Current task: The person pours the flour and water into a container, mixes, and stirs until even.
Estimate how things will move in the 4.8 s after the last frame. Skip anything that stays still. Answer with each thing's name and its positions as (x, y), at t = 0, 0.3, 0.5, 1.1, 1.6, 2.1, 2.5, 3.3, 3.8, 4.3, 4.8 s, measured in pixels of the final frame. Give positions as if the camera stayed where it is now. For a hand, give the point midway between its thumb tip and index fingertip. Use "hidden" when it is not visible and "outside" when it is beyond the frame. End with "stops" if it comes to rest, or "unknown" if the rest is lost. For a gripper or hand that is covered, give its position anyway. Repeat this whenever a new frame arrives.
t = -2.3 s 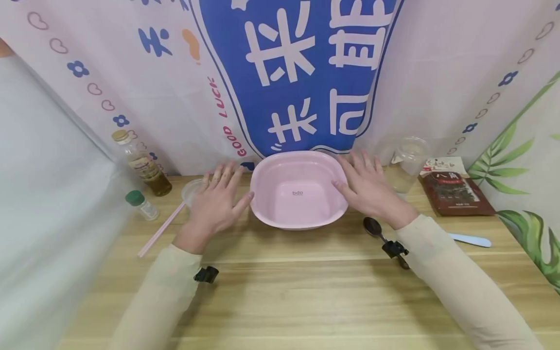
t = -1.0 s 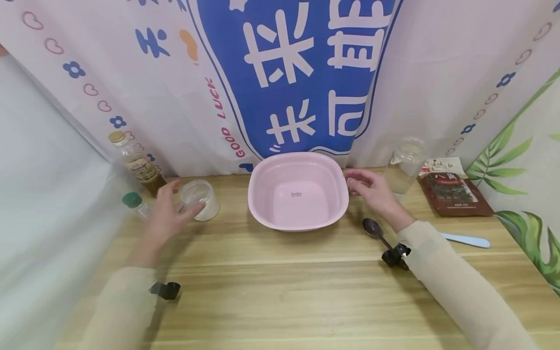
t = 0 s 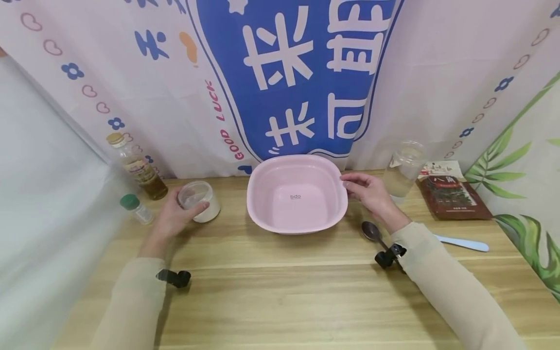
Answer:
small clear plastic flour cup: (200, 201) (201, 195) (209, 187) (240, 172) (262, 174) (272, 175) (279, 176) (284, 178) stops
left hand: (190, 194) (192, 185) (202, 180) (234, 171) (257, 172) (271, 176) (277, 180) (282, 177) stops

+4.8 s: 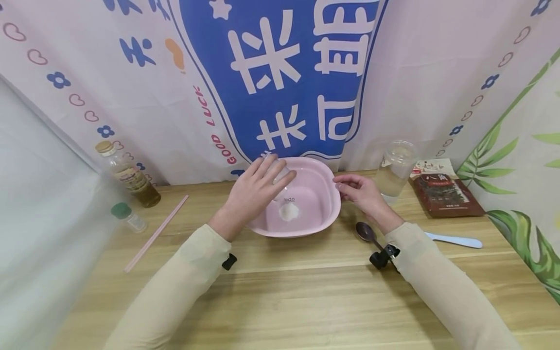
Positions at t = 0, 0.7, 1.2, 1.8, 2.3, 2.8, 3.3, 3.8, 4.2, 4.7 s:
small clear plastic flour cup: (276, 181) (267, 179) (261, 175) (240, 168) (211, 178) (196, 199) (198, 205) stops
left hand: (272, 180) (266, 180) (256, 174) (235, 167) (205, 173) (187, 192) (189, 200) (190, 199) (188, 200) (171, 186)

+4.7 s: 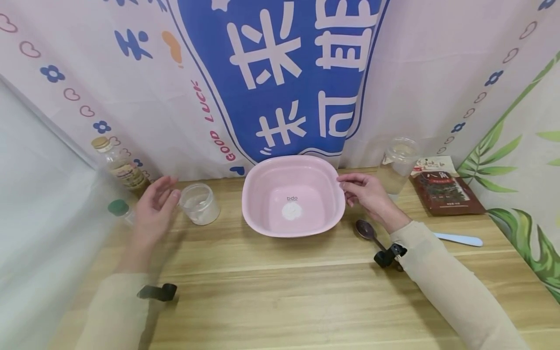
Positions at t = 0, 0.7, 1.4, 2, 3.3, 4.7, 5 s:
left hand: (169, 183) (186, 185) (221, 192) (236, 189) (241, 190) stops
right hand: (331, 183) (331, 183) (331, 183) (331, 183) (369, 186) (395, 165) (388, 162)

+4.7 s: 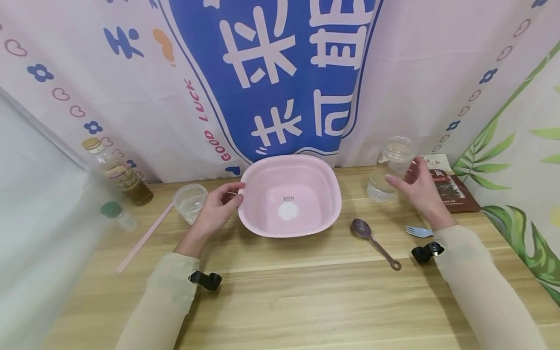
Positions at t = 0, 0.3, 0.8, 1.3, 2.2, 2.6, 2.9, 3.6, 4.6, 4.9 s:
tall clear water jar: (390, 169) (390, 169) (390, 168) (390, 169) (380, 175) (373, 175) (366, 176) (356, 179) (351, 177) (351, 178)
right hand: (391, 164) (384, 160) (380, 157) (379, 157) (367, 162) (358, 163) (348, 165) (338, 170) (335, 170) (334, 171)

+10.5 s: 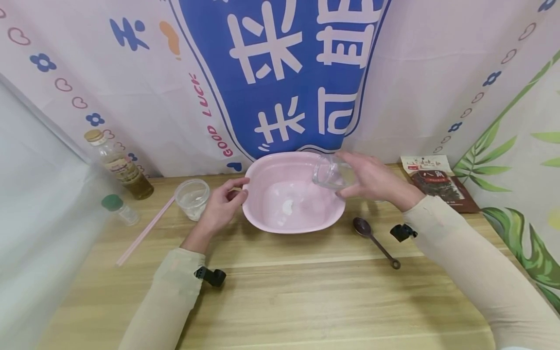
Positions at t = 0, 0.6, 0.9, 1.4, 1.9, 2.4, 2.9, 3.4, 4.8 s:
tall clear water jar: (347, 176) (346, 176) (346, 176) (351, 177) (355, 174) (373, 168) (394, 167) (403, 169) (400, 166)
right hand: (328, 174) (328, 174) (328, 174) (331, 173) (334, 167) (356, 158) (381, 154) (393, 156) (390, 154)

